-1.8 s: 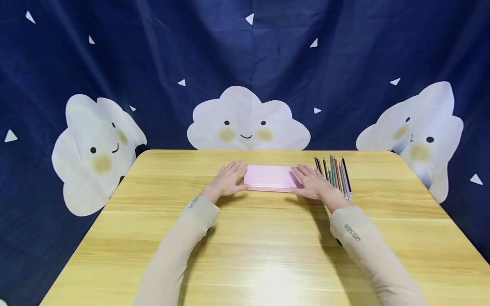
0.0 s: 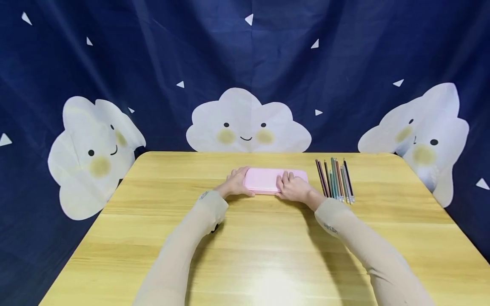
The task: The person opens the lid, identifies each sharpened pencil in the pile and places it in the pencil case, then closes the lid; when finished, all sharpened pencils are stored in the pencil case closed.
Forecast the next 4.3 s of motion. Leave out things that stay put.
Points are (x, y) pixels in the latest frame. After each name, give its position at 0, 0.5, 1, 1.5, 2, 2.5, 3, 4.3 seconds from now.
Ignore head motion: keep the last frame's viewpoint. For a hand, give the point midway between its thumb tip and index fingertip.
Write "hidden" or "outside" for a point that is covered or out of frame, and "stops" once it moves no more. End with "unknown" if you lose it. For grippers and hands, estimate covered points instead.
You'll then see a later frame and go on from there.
pink pencil case: (275, 181) (275, 181) (276, 181) (276, 175) stops
right hand: (276, 185) (276, 184) (291, 180) (301, 154) (304, 156) (304, 160) (302, 170) (308, 176)

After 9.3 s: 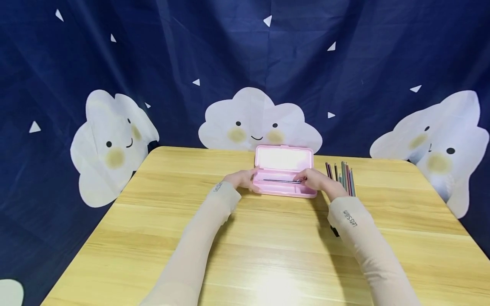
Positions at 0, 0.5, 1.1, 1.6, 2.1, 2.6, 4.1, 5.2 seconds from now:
orange pencil: hidden hidden hidden hidden hidden (355, 185) hidden (321, 174)
right hand: (298, 183) (295, 183) (300, 177) (321, 176) (339, 178) (352, 183) unknown

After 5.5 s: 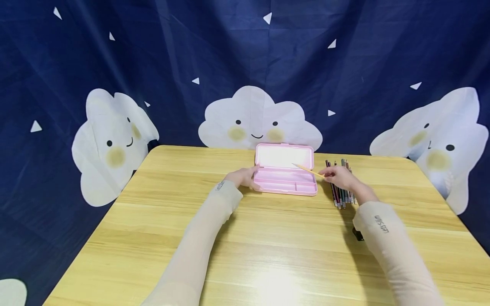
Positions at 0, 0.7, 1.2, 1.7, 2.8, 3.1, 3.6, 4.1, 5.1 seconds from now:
orange pencil: (312, 173) (295, 176) (288, 175) (284, 178) stops
right hand: (322, 177) (306, 177) (296, 177) (290, 178) (293, 176) (301, 175) (317, 178) (335, 180) (352, 185)

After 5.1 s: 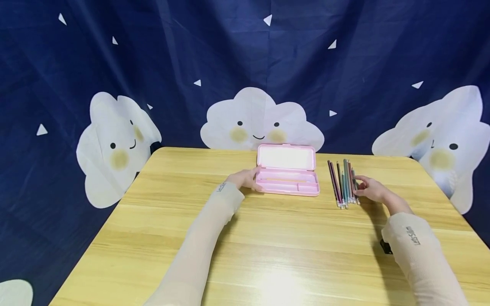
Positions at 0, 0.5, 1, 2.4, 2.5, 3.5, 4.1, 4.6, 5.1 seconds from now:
green pencil: (356, 187) (359, 188) (359, 186) (310, 174) (307, 174) (284, 174) (280, 178) (285, 178) (285, 178)
right hand: (354, 185) (359, 188) (360, 187) (318, 178) (312, 178) (291, 178) (287, 179) (292, 176) (308, 175)

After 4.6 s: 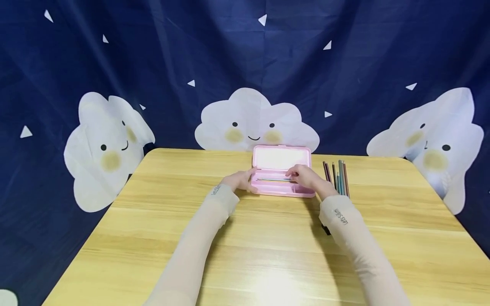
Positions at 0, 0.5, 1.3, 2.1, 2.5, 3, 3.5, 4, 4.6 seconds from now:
red striped pencil: (346, 181) (346, 181) (346, 181) (346, 181) (347, 183) (349, 184) (348, 179) (347, 173) (317, 167)
right hand: (288, 178) (303, 176) (329, 177) (347, 182) stops

